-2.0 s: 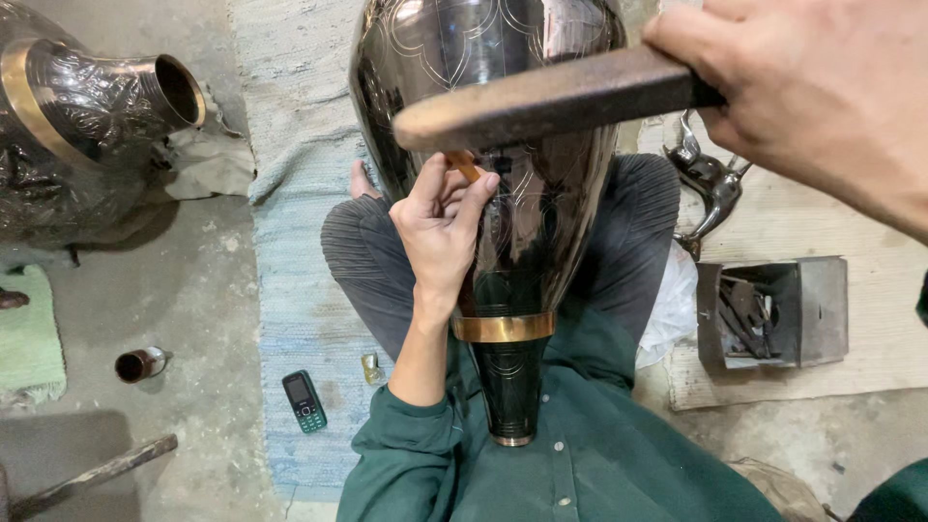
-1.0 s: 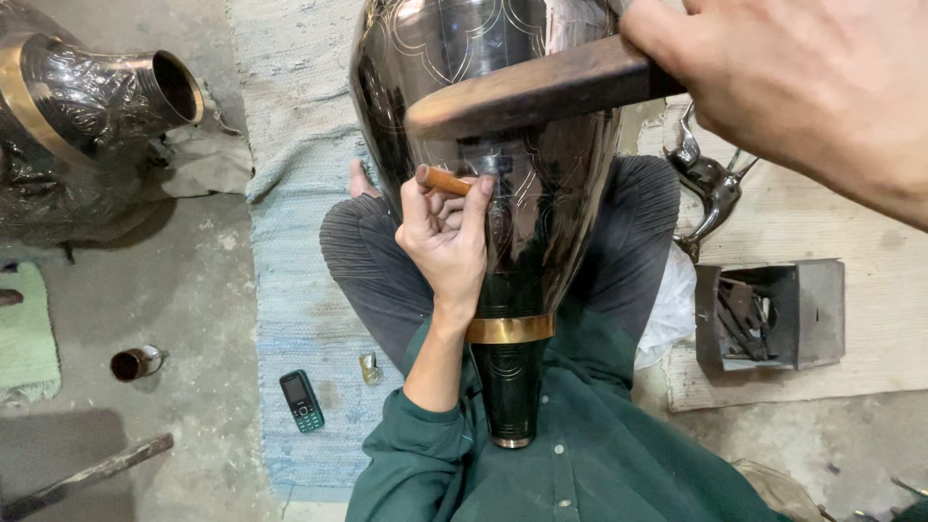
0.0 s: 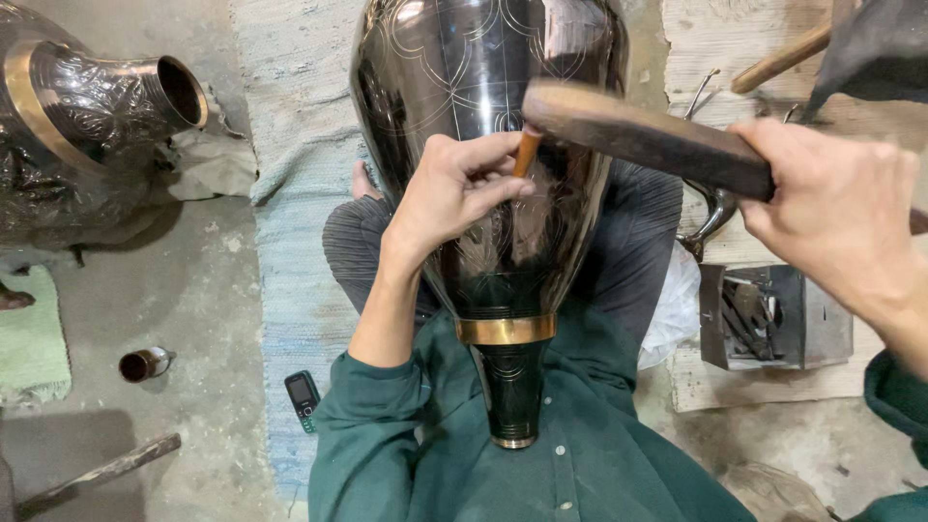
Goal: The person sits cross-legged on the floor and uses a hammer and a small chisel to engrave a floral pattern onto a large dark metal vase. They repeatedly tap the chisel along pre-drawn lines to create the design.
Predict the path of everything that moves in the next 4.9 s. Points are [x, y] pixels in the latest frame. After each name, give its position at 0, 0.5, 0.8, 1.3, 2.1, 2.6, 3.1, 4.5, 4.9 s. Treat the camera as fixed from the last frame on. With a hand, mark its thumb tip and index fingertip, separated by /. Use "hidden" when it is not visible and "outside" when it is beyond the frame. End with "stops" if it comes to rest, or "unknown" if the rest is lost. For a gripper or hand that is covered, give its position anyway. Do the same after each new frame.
flat wooden mallet: [682, 149] [680, 199] [740, 154] [691, 138] [564, 74] [544, 45] [591, 82] [668, 139] [679, 105]
small orange-handled chisel: [525, 154] [545, 152] [548, 155] [483, 145] [455, 165] [456, 165] [454, 192] [525, 162] [524, 168]
left hand: [529, 185]/[535, 132] [544, 184]/[563, 135] [544, 187]/[548, 159] [501, 165]/[488, 127] [485, 172]/[466, 165] [485, 177]/[463, 159] [488, 191]/[458, 179] [533, 187]/[532, 147] [530, 195]/[528, 148]
right hand: [741, 181]/[739, 139] [710, 234]/[720, 198] [706, 212]/[730, 193] [733, 178]/[739, 142] [690, 52]/[652, 10] [707, 40]/[680, 23] [716, 63]/[692, 51] [750, 175]/[738, 122] [726, 167]/[737, 104]

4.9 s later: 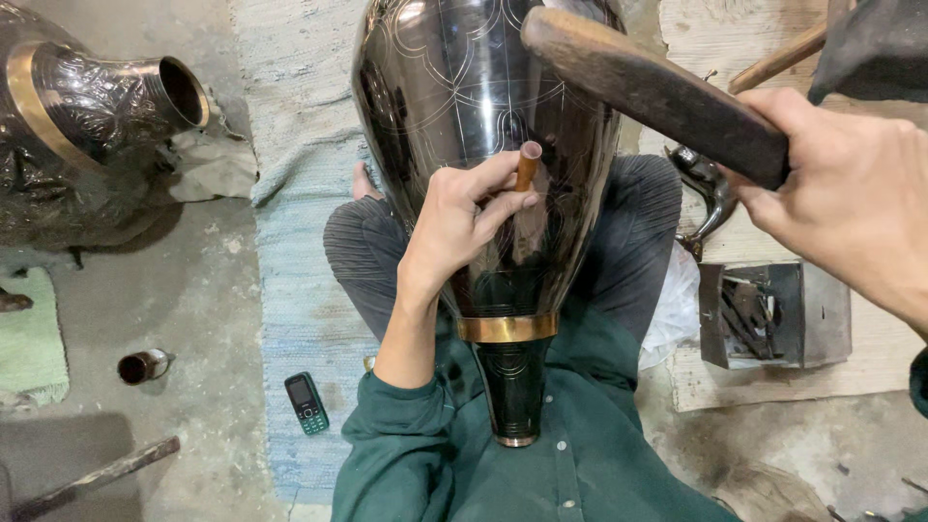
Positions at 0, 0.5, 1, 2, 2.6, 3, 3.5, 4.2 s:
flat wooden mallet: [682, 107] [660, 131] [652, 110] [520, 147] [637, 109] [696, 94] [636, 102] [517, 186]
small orange-handled chisel: [526, 170] [511, 173] [483, 167] [465, 214] [485, 179] [502, 177] [503, 180] hidden
left hand: [533, 196]/[531, 149] [526, 196]/[512, 158] [505, 187]/[484, 140] [496, 207]/[473, 205] [506, 195]/[483, 160] [517, 201]/[506, 149] [514, 203]/[501, 153] [488, 224]/[460, 212]
right hand: [728, 169]/[739, 107] [744, 166]/[737, 107] [729, 135]/[726, 90] [637, 107]/[610, 77] [719, 140]/[708, 84] [714, 157]/[728, 98] [721, 150]/[695, 88] [633, 138]/[580, 109]

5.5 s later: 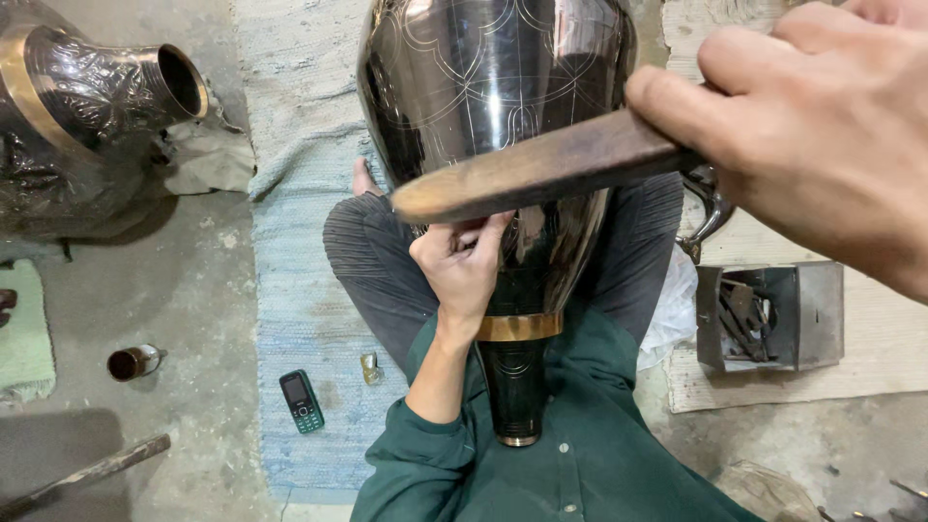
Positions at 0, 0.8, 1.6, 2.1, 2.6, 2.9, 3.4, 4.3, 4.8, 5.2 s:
flat wooden mallet: [573, 161] [743, 132] [690, 171] [683, 124] [690, 132] [715, 103] [672, 157] [634, 146] [570, 172] [532, 154]
small orange-handled chisel: hidden [557, 179] [517, 159] [527, 170] [527, 166] [530, 169] [520, 180] [497, 195] [466, 228] [457, 234]
left hand: [501, 206]/[485, 200] [553, 208]/[558, 176] [531, 189]/[522, 132] [533, 198]/[531, 146] [535, 195]/[534, 138] [537, 198]/[536, 142] [529, 207]/[524, 158] [518, 208]/[499, 197] [497, 222]/[475, 221] [490, 224]/[459, 225]
right hand: [686, 118]/[649, 79] [738, 197]/[767, 144] [735, 205]/[725, 155] [740, 175]/[738, 117] [742, 160]/[735, 106] [737, 163]/[755, 106] [742, 191]/[732, 135] [771, 162]/[705, 100] [690, 154]/[638, 104] [672, 137]/[632, 87]

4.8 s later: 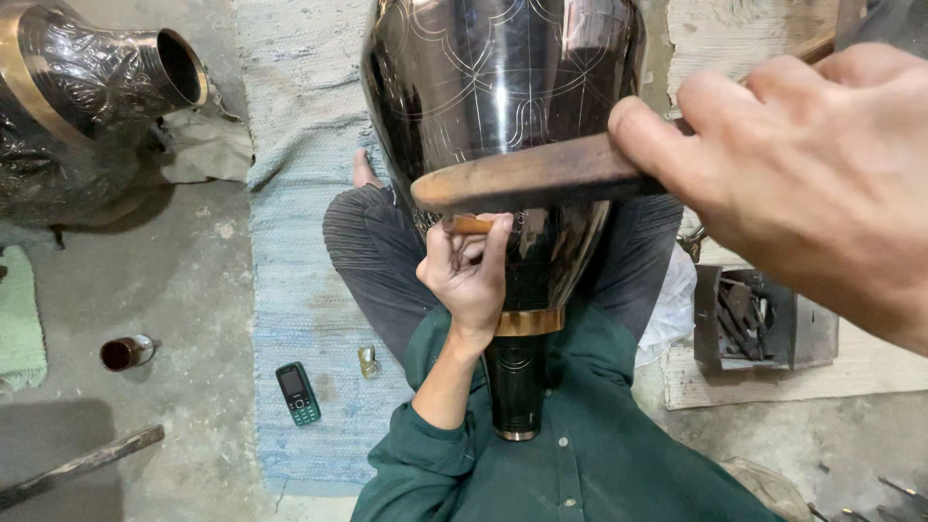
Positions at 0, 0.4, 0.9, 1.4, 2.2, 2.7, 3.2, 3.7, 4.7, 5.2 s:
flat wooden mallet: [580, 170] [543, 150] [562, 153] [688, 141] [687, 192] [692, 161] [692, 181] [674, 181] [603, 154] [541, 186]
small orange-handled chisel: [470, 225] [460, 230] [480, 210] [534, 182] [526, 168] [548, 172] [528, 184] [535, 193] [459, 228] [492, 212]
left hand: [501, 219]/[479, 218] [494, 221]/[463, 222] [508, 207]/[487, 189] [541, 208]/[540, 160] [539, 196]/[532, 141] [550, 200]/[556, 147] [533, 212]/[534, 160] [543, 218]/[532, 185] [492, 223]/[456, 216] [499, 221]/[467, 200]
right hand: [703, 154]/[652, 102] [686, 136]/[647, 84] [686, 142]/[659, 86] [753, 193]/[750, 139] [727, 233]/[721, 180] [745, 208]/[742, 157] [741, 214]/[734, 167] [756, 218]/[739, 164] [718, 140]/[685, 103] [695, 177]/[632, 115]

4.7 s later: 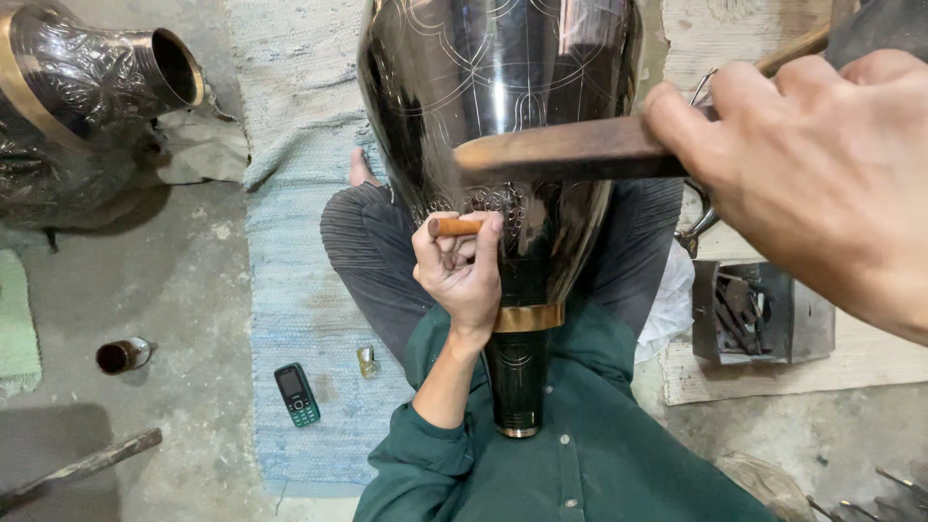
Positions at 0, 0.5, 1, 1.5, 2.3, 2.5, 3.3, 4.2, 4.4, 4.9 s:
flat wooden mallet: [602, 149] [541, 182] [667, 154] [689, 214] [765, 131] [709, 165] [701, 186] [737, 172] [714, 191] [712, 214]
small orange-handled chisel: [458, 226] [491, 209] [528, 190] [562, 206] [547, 182] [547, 185] [546, 184] [548, 202] [549, 204] [547, 220]
left hand: [491, 221]/[455, 214] [498, 219]/[465, 197] [537, 215]/[535, 170] [555, 229]/[576, 187] [547, 212]/[557, 158] [547, 216]/[560, 160] [546, 214]/[559, 160] [542, 232]/[560, 183] [545, 229]/[563, 185] [538, 242]/[559, 204]
right hand: [717, 135]/[684, 98] [695, 172]/[631, 110] [749, 193]/[736, 136] [738, 243]/[731, 200] [738, 187]/[781, 133] [758, 210]/[766, 163] [746, 233]/[741, 174] [722, 221]/[750, 168] [733, 225]/[743, 182] [746, 236]/[751, 192]

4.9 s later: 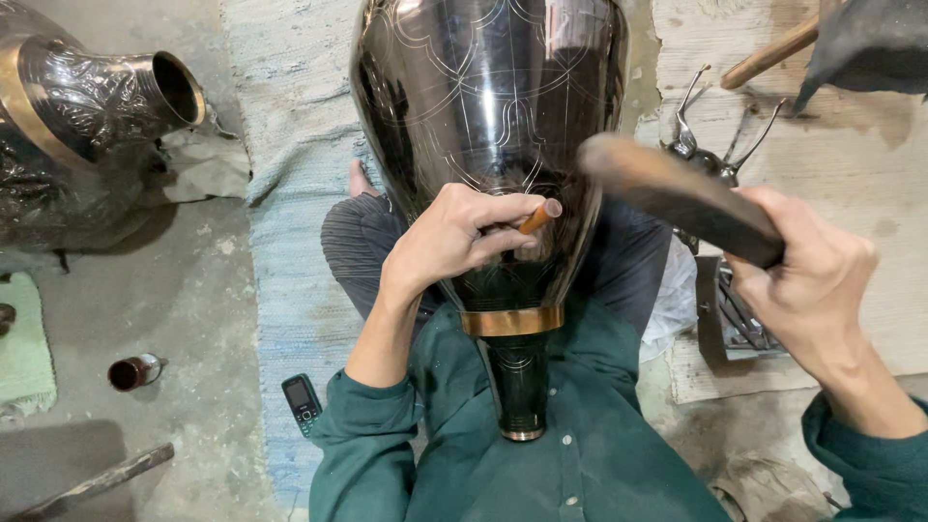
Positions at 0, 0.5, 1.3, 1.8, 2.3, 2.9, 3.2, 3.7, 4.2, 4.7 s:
flat wooden mallet: [696, 207] [730, 213] [721, 220] [760, 231] [634, 300] [596, 317] [596, 317] [597, 313] [655, 224] [714, 172]
small orange-handled chisel: [536, 219] [509, 130] [617, 162] [628, 184] [329, 65] [313, 152] [338, 162] [506, 146] [554, 153] [563, 161]
left hand: [529, 242]/[548, 203] [523, 161]/[525, 101] [602, 193]/[647, 133] [599, 209]/[653, 171] [368, 66]/[336, 40] [325, 154]/[316, 138] [342, 163]/[341, 153] [514, 178]/[517, 122] [549, 187]/[567, 122] [552, 194]/[580, 136]
right hand: [736, 228]/[738, 184] [668, 270]/[690, 243] [686, 269]/[723, 235] [696, 273]/[727, 266] [606, 295]/[637, 264] [641, 72]/[585, 56] [641, 88]/[639, 64] [582, 302]/[604, 269] [637, 276]/[659, 255] [704, 222]/[741, 205]

